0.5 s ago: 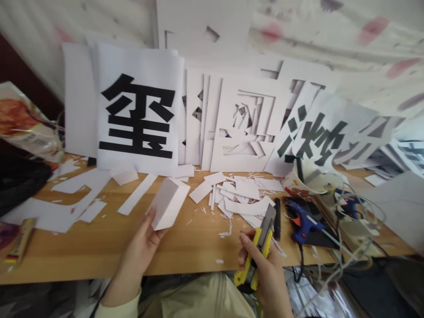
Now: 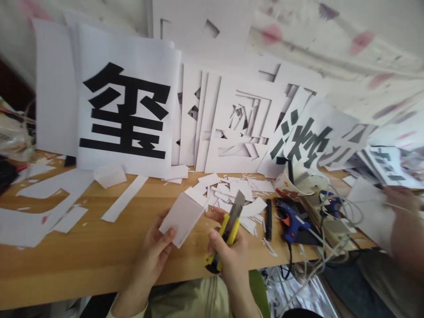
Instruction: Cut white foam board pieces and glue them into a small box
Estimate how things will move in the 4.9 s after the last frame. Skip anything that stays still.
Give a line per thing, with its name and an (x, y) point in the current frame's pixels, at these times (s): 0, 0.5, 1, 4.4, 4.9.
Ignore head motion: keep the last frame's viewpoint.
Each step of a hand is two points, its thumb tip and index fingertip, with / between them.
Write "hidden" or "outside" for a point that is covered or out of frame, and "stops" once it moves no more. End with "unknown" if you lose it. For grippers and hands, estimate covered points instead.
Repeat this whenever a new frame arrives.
yellow utility knife: (227, 232) (236, 232) (239, 239) (270, 248) (237, 247)
small white foam board box: (183, 218) (204, 228) (207, 238) (253, 228) (224, 224)
long white foam board strip: hidden hidden hidden (236, 200) (206, 236)
left hand: (176, 223)/(170, 211) (205, 251)/(203, 234) (211, 262)/(208, 255) (227, 226)/(228, 220) (215, 261)/(207, 227)
right hand: (210, 224)/(215, 212) (222, 221)/(225, 225) (226, 231)/(228, 228) (269, 230)/(261, 224) (220, 239)/(224, 230)

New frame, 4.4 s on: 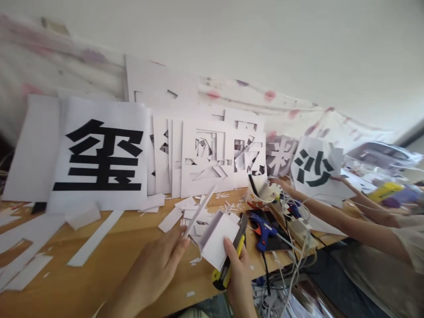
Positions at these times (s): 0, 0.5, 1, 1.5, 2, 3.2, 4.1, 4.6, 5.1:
yellow utility knife: (232, 254) (204, 260) (209, 261) (219, 272) (214, 280) (220, 260) (164, 275) (126, 285) (129, 283)
small white foam board box: (219, 239) (193, 241) (197, 245) (208, 251) (208, 254) (193, 259) (181, 254) stops
long white foam board strip: (198, 215) (175, 255) (180, 243) (188, 253) (190, 264) (181, 259) (127, 241) (128, 249) (130, 247)
left hand: (188, 238)/(194, 235) (180, 275)/(178, 248) (175, 274)/(175, 244) (185, 279)/(182, 246) (189, 288)/(182, 249) (161, 271)/(173, 244) (110, 259)/(110, 261) (97, 275)/(98, 288) (97, 276)/(100, 286)
right hand: (227, 235)/(226, 234) (186, 253)/(194, 247) (186, 262)/(196, 248) (199, 271)/(204, 252) (202, 272)/(205, 263) (202, 251)/(207, 239) unknown

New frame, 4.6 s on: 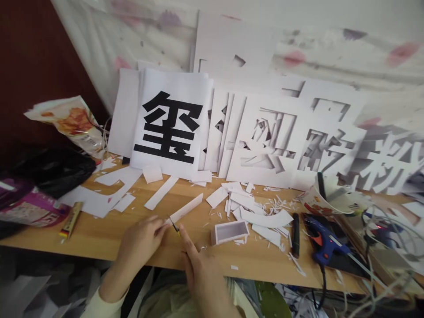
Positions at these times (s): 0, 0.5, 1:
right hand: (186, 253)/(179, 227) (198, 260)/(183, 229) (198, 261)/(182, 230)

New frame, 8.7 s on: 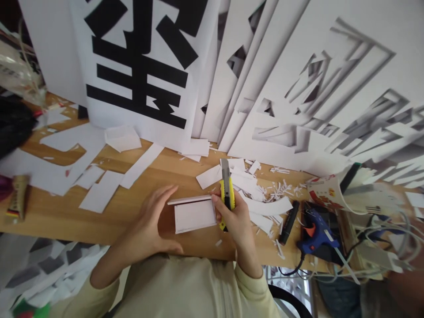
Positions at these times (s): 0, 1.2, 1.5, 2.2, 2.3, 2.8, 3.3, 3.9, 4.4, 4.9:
yellow utility knife: (227, 195) (232, 206) (232, 207) (227, 207) (227, 207) (235, 213) (226, 208) (226, 211) (226, 206) (227, 207)
small white foam board box: (195, 216) (203, 202) (204, 204) (198, 205) (198, 205) (195, 207) (192, 207) stops
long white foam board strip: (191, 200) (200, 191) (200, 192) (195, 193) (195, 193) (193, 194) stops
left hand: (186, 237)/(176, 187) (192, 215)/(192, 197) (199, 224)/(193, 196) (195, 230)/(182, 192) (195, 226)/(182, 192) (189, 219)/(185, 199) stops
right hand: (213, 194)/(216, 195) (216, 209)/(224, 202) (217, 209)/(225, 200) (213, 211)/(219, 201) (212, 211)/(218, 202) (231, 220)/(232, 197) (231, 221)/(221, 200) (229, 223)/(220, 200) (235, 224)/(221, 200) (235, 222)/(218, 197)

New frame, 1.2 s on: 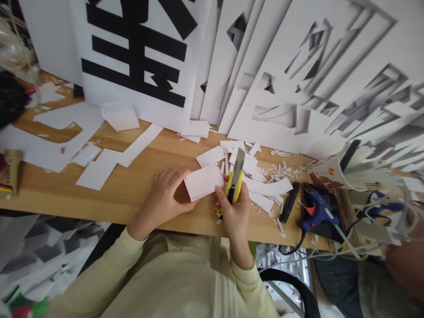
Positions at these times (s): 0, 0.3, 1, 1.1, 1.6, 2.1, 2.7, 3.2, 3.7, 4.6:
yellow utility knife: (233, 184) (233, 185) (227, 186) (227, 186) (236, 190) (227, 188) (226, 190) (227, 186) (227, 188) (232, 204)
small white foam board box: (203, 182) (204, 184) (198, 186) (199, 186) (195, 188) (192, 189) (193, 190) (194, 190) (191, 192) (196, 205)
long white foam board strip: (200, 170) (200, 172) (195, 173) (195, 173) (193, 174) (189, 175) (190, 176) (190, 177) (191, 176) (195, 191)
left hand: (193, 196)/(192, 176) (199, 205)/(193, 176) (195, 212)/(182, 173) (195, 208)/(182, 173) (189, 200)/(185, 179) (187, 199)/(180, 180) (188, 199)/(182, 181) (188, 199)/(183, 181) (187, 200)/(182, 181) (183, 211)/(190, 188)
right hand: (216, 187)/(224, 181) (218, 187)/(225, 180) (214, 189)/(220, 182) (213, 189)/(219, 183) (232, 197)/(232, 174) (232, 201)/(222, 179) (230, 203)/(220, 179) (236, 204)/(221, 179) (236, 204)/(218, 178) (238, 220)/(221, 193)

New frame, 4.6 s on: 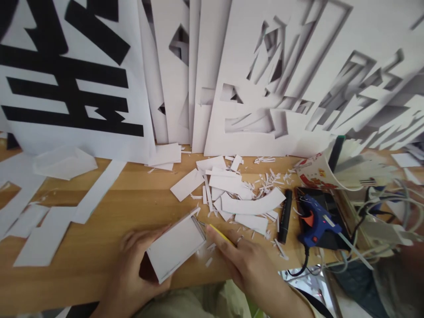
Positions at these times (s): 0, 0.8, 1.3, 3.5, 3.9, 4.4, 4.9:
yellow utility knife: (219, 236) (219, 230) (229, 235) (199, 286) (214, 256) (207, 219) (221, 234)
small white foam board box: (175, 249) (174, 252) (167, 252) (163, 311) (150, 255) (157, 260) (175, 302)
long white foam board strip: (174, 229) (173, 230) (160, 234) (160, 304) (146, 233) (145, 226) (184, 258)
left hand: (162, 258)/(164, 230) (160, 263)/(165, 230) (153, 263)/(153, 239) outside/(136, 303) (164, 252)/(151, 245) (150, 274)/(144, 235) outside/(163, 254)
right hand: (229, 253)/(203, 226) (234, 245)/(204, 224) (226, 242)/(218, 217) (201, 258)/(178, 262) (206, 272)/(214, 239) (189, 240)/(200, 212) (202, 261)/(208, 244)

